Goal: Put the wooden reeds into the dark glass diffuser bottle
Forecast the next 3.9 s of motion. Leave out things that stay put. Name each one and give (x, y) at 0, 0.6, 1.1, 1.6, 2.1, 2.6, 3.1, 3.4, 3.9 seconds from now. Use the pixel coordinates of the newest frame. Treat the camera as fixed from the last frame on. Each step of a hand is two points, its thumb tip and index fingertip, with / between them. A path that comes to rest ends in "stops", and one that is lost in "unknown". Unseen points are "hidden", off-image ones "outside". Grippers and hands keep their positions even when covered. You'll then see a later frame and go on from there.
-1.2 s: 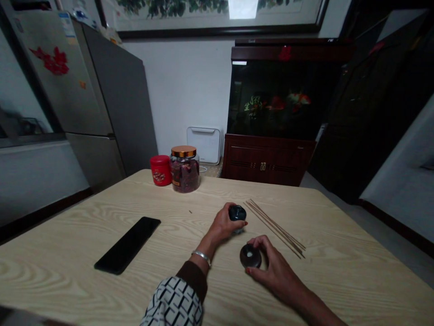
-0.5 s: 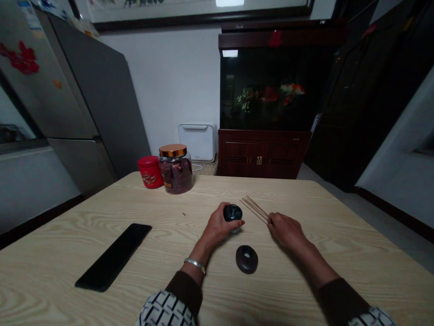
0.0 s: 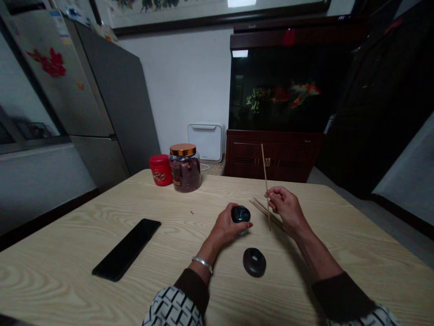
thin wooden reed: (266, 185) (265, 171) (239, 181) stops
thin wooden reed: hidden hidden hidden hidden (288, 184) (269, 172) (243, 181) stops
right hand: (267, 192)/(269, 194) (255, 185)/(256, 182) (276, 200)/(274, 202) (282, 220)/(282, 224) (284, 189)/(283, 191) (262, 184)/(263, 184) (261, 201)/(261, 204) (278, 221)/(279, 221) (279, 217)/(279, 221)

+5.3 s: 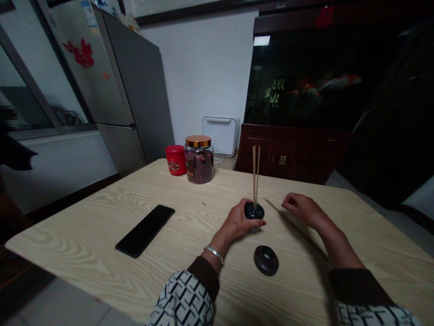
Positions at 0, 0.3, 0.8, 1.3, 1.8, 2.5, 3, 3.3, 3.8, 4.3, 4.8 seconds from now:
thin wooden reed: hidden hidden (285, 216) (310, 168) (284, 171) (251, 175) (251, 175) (251, 175) hidden hidden hidden
thin wooden reed: hidden hidden hidden hidden hidden hidden hidden (285, 214) (304, 168) (274, 171) (258, 180)
right hand: (283, 205)/(283, 207) (290, 220)/(289, 220) (291, 219)/(292, 220) (303, 171)/(306, 172) (277, 179)/(278, 179) (285, 214)/(285, 216) (286, 221)/(286, 221) (288, 216)/(288, 216) (297, 172)/(301, 172) (269, 183)/(270, 180) (262, 196)/(262, 196)

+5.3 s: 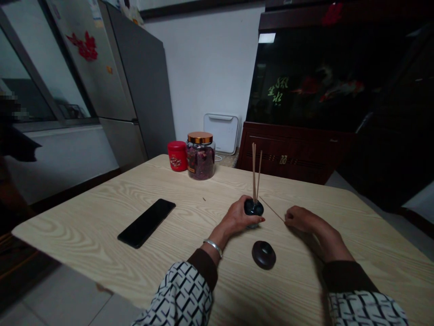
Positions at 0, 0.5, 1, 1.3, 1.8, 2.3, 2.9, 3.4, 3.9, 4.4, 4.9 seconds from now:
dark glass diffuser bottle: (254, 211) (253, 211) (253, 211) (252, 211) (250, 211) (257, 199) (257, 199) (257, 199) (255, 196) (255, 210) (253, 209)
thin wooden reed: (285, 222) (291, 189) (299, 160) (271, 168) (267, 163) (267, 163) (267, 163) (267, 163) (267, 163) (287, 160) hidden
left hand: (265, 220)/(254, 203) (264, 221)/(255, 203) (265, 221)/(254, 203) (265, 220)/(254, 202) (259, 232)/(248, 194) (243, 205)/(239, 201) (240, 131)/(232, 68) (237, 181)/(233, 129) (245, 210)/(241, 195) (260, 219)/(254, 199) (259, 221)/(254, 199)
right hand: (289, 224)/(288, 224) (291, 187)/(292, 187) (284, 173)/(287, 170) (263, 183)/(264, 181) (253, 218)/(251, 203) (263, 203)/(264, 197) outside (372, 185)/(360, 133) (249, 197)/(256, 183) (271, 164)/(261, 174) (304, 230)/(307, 232)

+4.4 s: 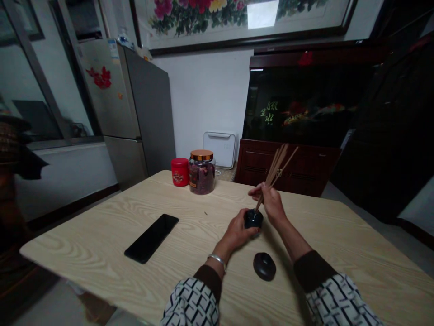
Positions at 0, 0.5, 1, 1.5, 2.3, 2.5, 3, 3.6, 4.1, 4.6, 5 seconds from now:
dark glass diffuser bottle: (254, 221) (252, 220) (251, 223) (250, 223) (249, 223) (249, 223) (249, 223) (249, 223) (256, 246) (263, 249) (263, 249)
round dark lid: (264, 265) (264, 265) (267, 243) (255, 204) (254, 208) (254, 207) (254, 208) (254, 210) (260, 226) (266, 228) (266, 228)
left hand: (259, 230)/(253, 211) (258, 232)/(252, 211) (258, 232)/(253, 213) (259, 233)/(253, 213) (258, 233)/(253, 212) (258, 233)/(253, 211) (257, 233)/(254, 212) (253, 235)/(251, 210) (238, 216)/(238, 218) (245, 126)/(244, 168) (233, 163)/(234, 197)
right hand: (266, 178)/(258, 187) (301, 239)/(304, 241) (263, 256)/(253, 235) (254, 206)/(262, 203) (244, 197)/(252, 191) (252, 194)/(252, 186) (257, 217)/(247, 199) (249, 219)/(254, 201) (264, 235)/(264, 221) (370, 122)/(338, 167) (328, 168)/(313, 202)

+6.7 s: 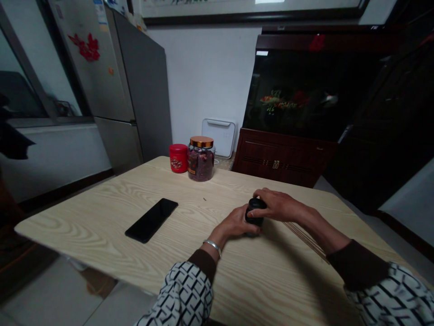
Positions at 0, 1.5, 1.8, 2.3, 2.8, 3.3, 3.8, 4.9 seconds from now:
dark glass diffuser bottle: (254, 220) (250, 213) stops
round dark lid: (257, 205) (268, 235) (265, 238) stops
thin wooden reed: hidden hidden hidden hidden (300, 179) (275, 173) (259, 179) (259, 179)
left hand: (261, 232)/(259, 213) (258, 223)/(249, 204) stops
right hand: (252, 212)/(254, 200) (265, 243)/(270, 231) (291, 217)/(289, 215) (304, 221)/(301, 224) (297, 190)/(296, 187) (266, 185)/(266, 184) (274, 197)/(273, 200) (295, 198)/(295, 195)

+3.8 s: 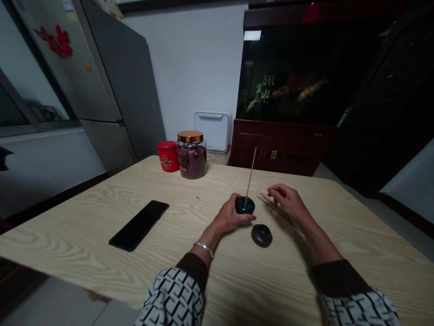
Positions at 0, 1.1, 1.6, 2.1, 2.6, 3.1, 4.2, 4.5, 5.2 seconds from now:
thin wooden reed: hidden (289, 180) (283, 163) (248, 172) (248, 172) (248, 172) hidden hidden hidden
thin wooden reed: hidden hidden hidden hidden hidden (284, 205) (249, 171) hidden hidden
right hand: (270, 191)/(269, 193) (293, 190)/(292, 187) (278, 169)/(281, 166) (258, 187)/(256, 188) (283, 212)/(283, 214) (284, 205)/(281, 204) (264, 191)/(261, 190) (287, 216)/(286, 217) (288, 208)/(284, 205)

